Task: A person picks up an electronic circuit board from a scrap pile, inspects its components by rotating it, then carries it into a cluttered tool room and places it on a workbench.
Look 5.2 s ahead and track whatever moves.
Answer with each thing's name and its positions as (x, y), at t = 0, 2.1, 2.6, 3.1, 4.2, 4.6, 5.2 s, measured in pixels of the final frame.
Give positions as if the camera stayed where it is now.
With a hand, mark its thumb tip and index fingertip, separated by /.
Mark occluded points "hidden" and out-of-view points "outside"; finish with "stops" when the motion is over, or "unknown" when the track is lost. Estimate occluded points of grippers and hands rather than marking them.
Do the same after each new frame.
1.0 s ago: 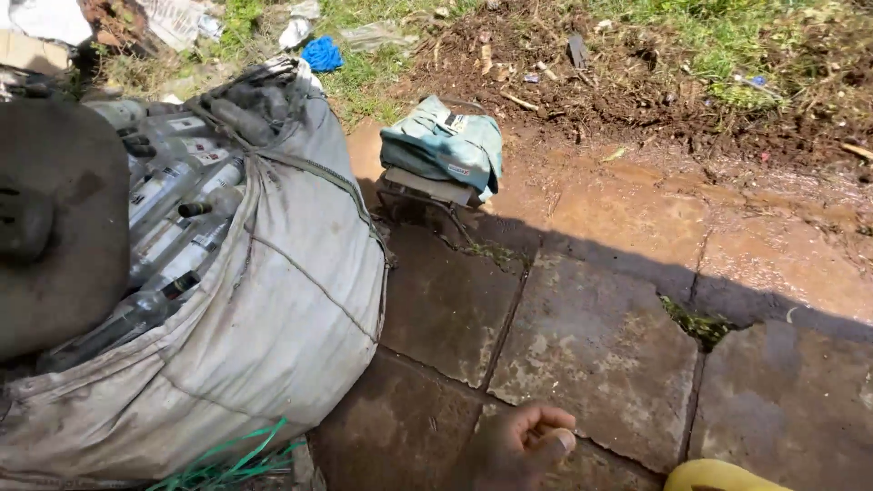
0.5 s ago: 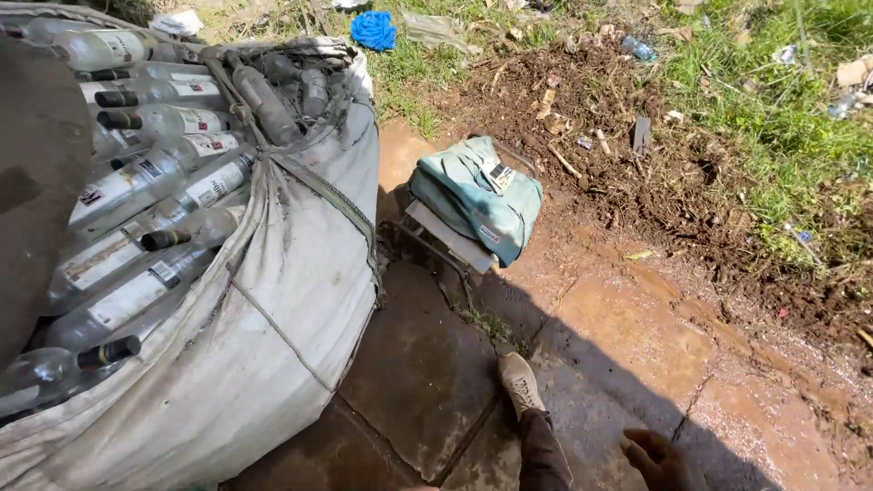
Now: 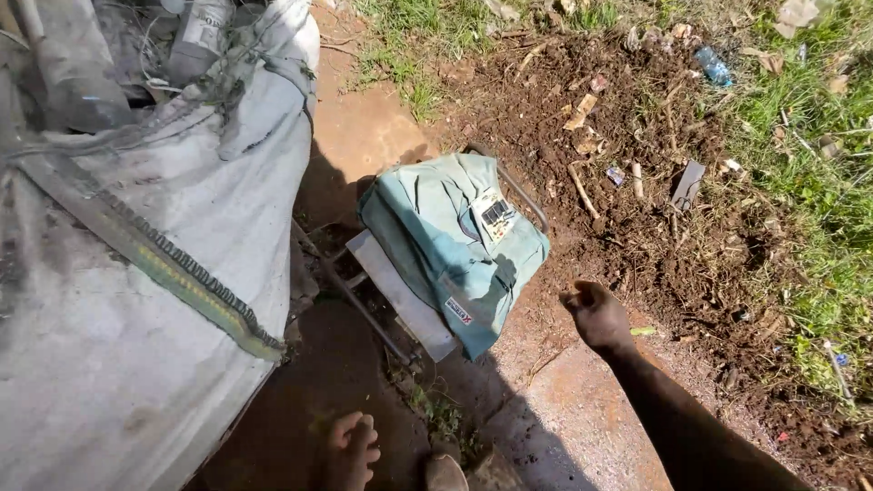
yellow and green circuit board: (495, 215) outside outside outside hidden hidden hidden
metal stool covered with teal cloth: (441, 256) outside outside stops
left hand: (364, 412)/(360, 416) outside outside outside unknown

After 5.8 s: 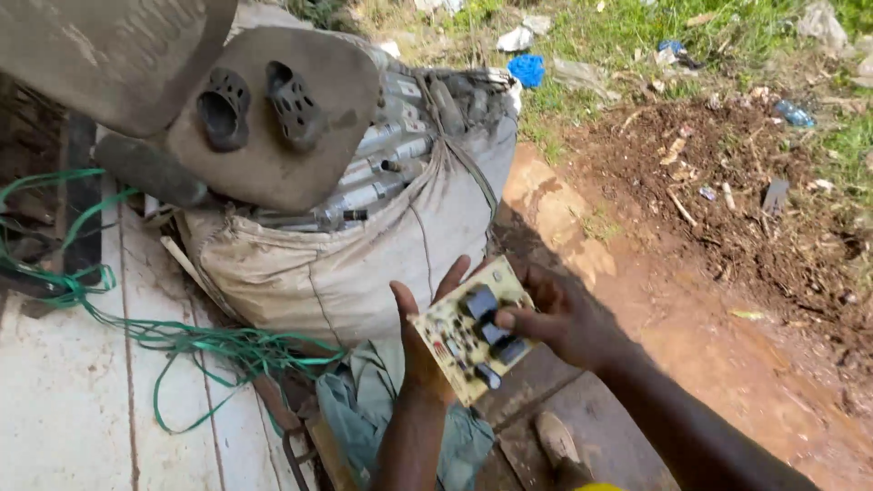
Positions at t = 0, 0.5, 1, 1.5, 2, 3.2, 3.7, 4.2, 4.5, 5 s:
yellow and green circuit board: (476, 329) (504, 327) (492, 326) (496, 294) (447, 308) (514, 296) (525, 294) (513, 291) stops
left hand: (394, 283)/(467, 256) (442, 307)/(464, 290) (441, 313)/(455, 290) (370, 273)/(439, 263) (354, 287)/(424, 263) (465, 291)/(472, 281) (465, 284)/(473, 278) (456, 286)/(463, 274) (450, 290)/(457, 266) (450, 295)/(460, 270)
right hand: (495, 317)/(493, 307) (526, 325)/(529, 288) (515, 333)/(516, 291) (555, 298)/(522, 286) (493, 316)/(489, 347) (572, 288)/(559, 317) (579, 278)/(566, 301) (569, 280)/(570, 309) (560, 280)/(548, 299) (556, 277)/(550, 303)

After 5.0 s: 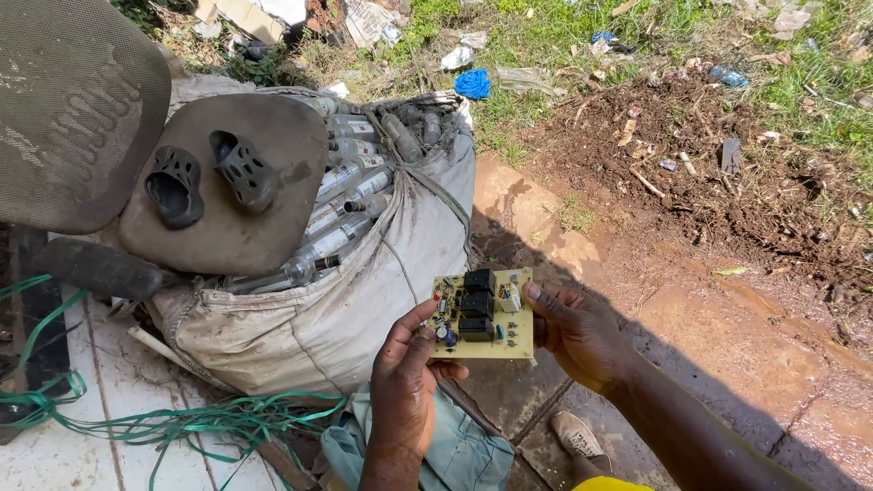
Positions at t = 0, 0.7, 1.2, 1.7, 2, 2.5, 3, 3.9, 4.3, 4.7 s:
yellow and green circuit board: (482, 315) (490, 341) (479, 349) (484, 350) (486, 354) (487, 349) (483, 342) (470, 379) (471, 363) (457, 366)
left hand: (427, 330)/(434, 302) (498, 377)/(473, 298) (485, 359)/(466, 312) (465, 386)/(463, 308) (468, 388)/(467, 309) (481, 387)/(459, 310) (488, 368)/(452, 314) (487, 410)/(498, 377) (489, 423)/(444, 360) (400, 387)/(397, 371)
right hand: (526, 290)/(525, 318) (508, 305)/(516, 338) (502, 358)/(500, 349) (516, 348)/(521, 370) (523, 356)/(522, 371) (513, 358)/(496, 363) (530, 340)/(499, 381) (515, 323)/(508, 326) (517, 315)/(517, 312) (511, 330)/(510, 325)

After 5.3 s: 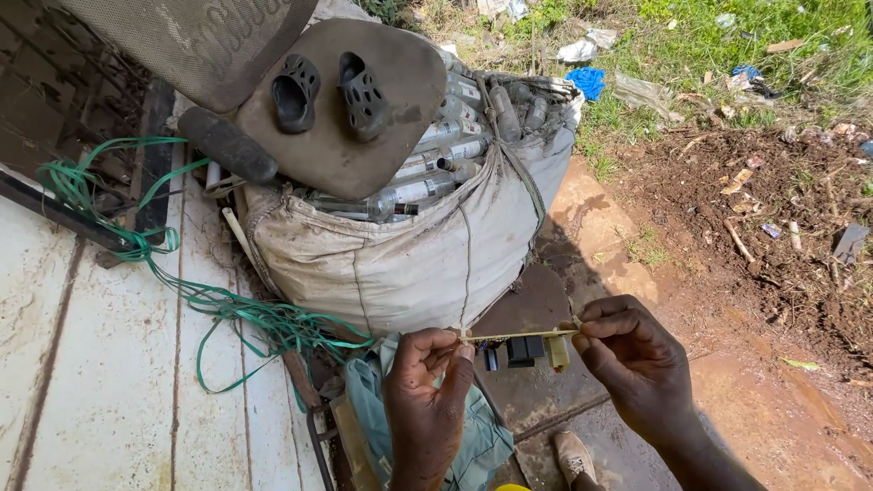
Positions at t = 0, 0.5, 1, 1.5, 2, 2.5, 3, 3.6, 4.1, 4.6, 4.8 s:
yellow and green circuit board: (518, 344) (524, 353) (539, 378) (537, 374) (549, 371) (541, 368) (539, 369) (523, 353) (537, 326) (543, 326) (545, 327)
left hand: (466, 351)/(455, 339) (461, 352)/(459, 345) (466, 339)/(464, 321) (474, 336)/(476, 324) (497, 348)/(489, 337) (490, 343)/(482, 332) (488, 341)/(479, 332) (459, 321)/(457, 312) (483, 323)/(480, 293) (484, 324)/(481, 297) (484, 322)/(486, 298)
right hand: (583, 345)/(583, 336) (586, 362)/(589, 357) (586, 326)/(579, 309) (584, 324)/(579, 309) (595, 318)/(588, 306) (584, 313)/(574, 303) (581, 312)/(571, 304) (608, 385)/(578, 300) (571, 326)/(562, 344) (602, 319)/(587, 354) (604, 318)/(592, 355)

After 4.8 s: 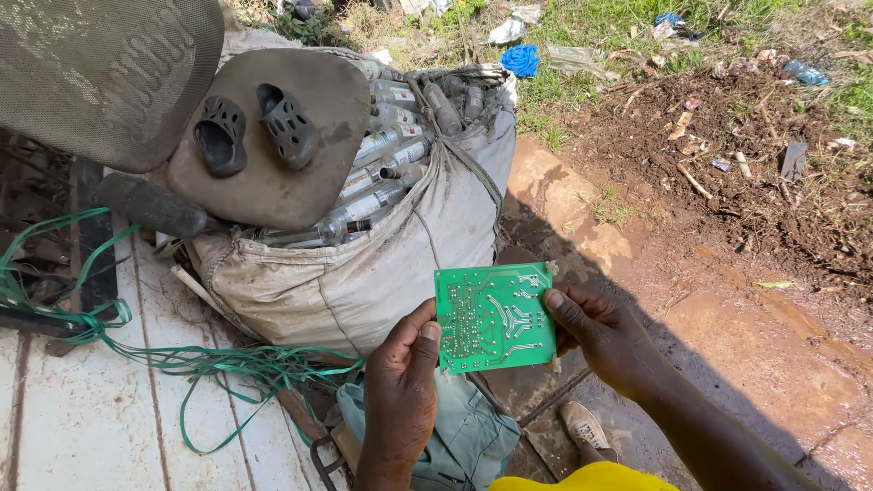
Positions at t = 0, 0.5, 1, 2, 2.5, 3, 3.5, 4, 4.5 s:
yellow and green circuit board: (495, 318) (501, 314) (496, 332) (474, 319) (457, 319) (457, 321) (454, 321) stops
left hand: (431, 328)/(434, 302) (441, 323)/(445, 296) (440, 314)/(444, 335) (408, 312)/(445, 284) (387, 319)/(419, 284) (391, 327)/(418, 271) (386, 331)/(414, 277) (382, 325)/(412, 272) (381, 322)/(414, 282)
right hand: (549, 297)/(547, 334) (553, 302)/(535, 327) (547, 314)/(537, 339) (520, 379)/(526, 370) (549, 342)/(543, 330) (531, 350)/(526, 333) (530, 346)/(518, 335) (524, 349)/(530, 343) (524, 346)/(527, 342)

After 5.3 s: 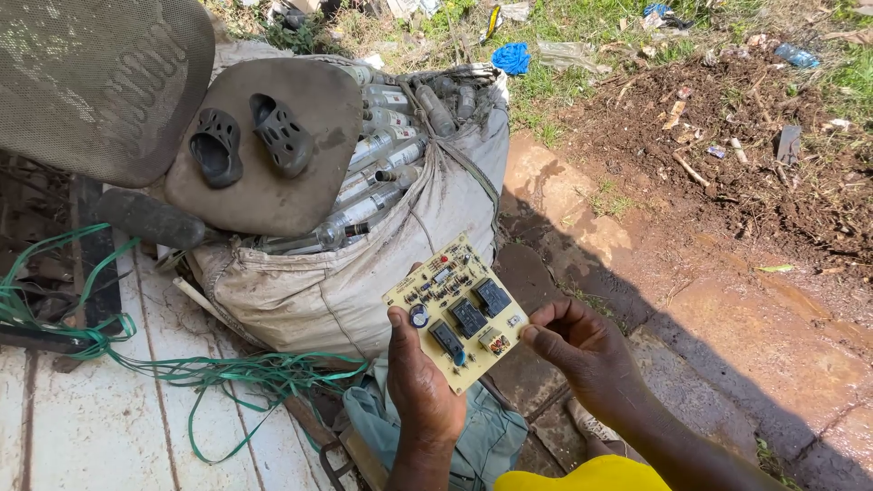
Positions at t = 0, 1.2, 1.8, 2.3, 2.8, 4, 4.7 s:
yellow and green circuit board: (457, 312) (477, 329) (495, 338) (497, 342) (500, 344) (524, 356) (494, 361)
left hand: (393, 319)/(416, 281) (419, 328)/(423, 308) (439, 320)/(461, 302) (443, 330)/(458, 309) (454, 338)/(452, 373) (495, 363)/(509, 307) (434, 366)/(433, 350)
right hand: (526, 334)/(530, 329) (533, 329)/(527, 322) (537, 299)/(528, 287) (537, 307)/(530, 297) (555, 287)/(542, 275) (561, 294)/(566, 297) (535, 302)/(515, 294)

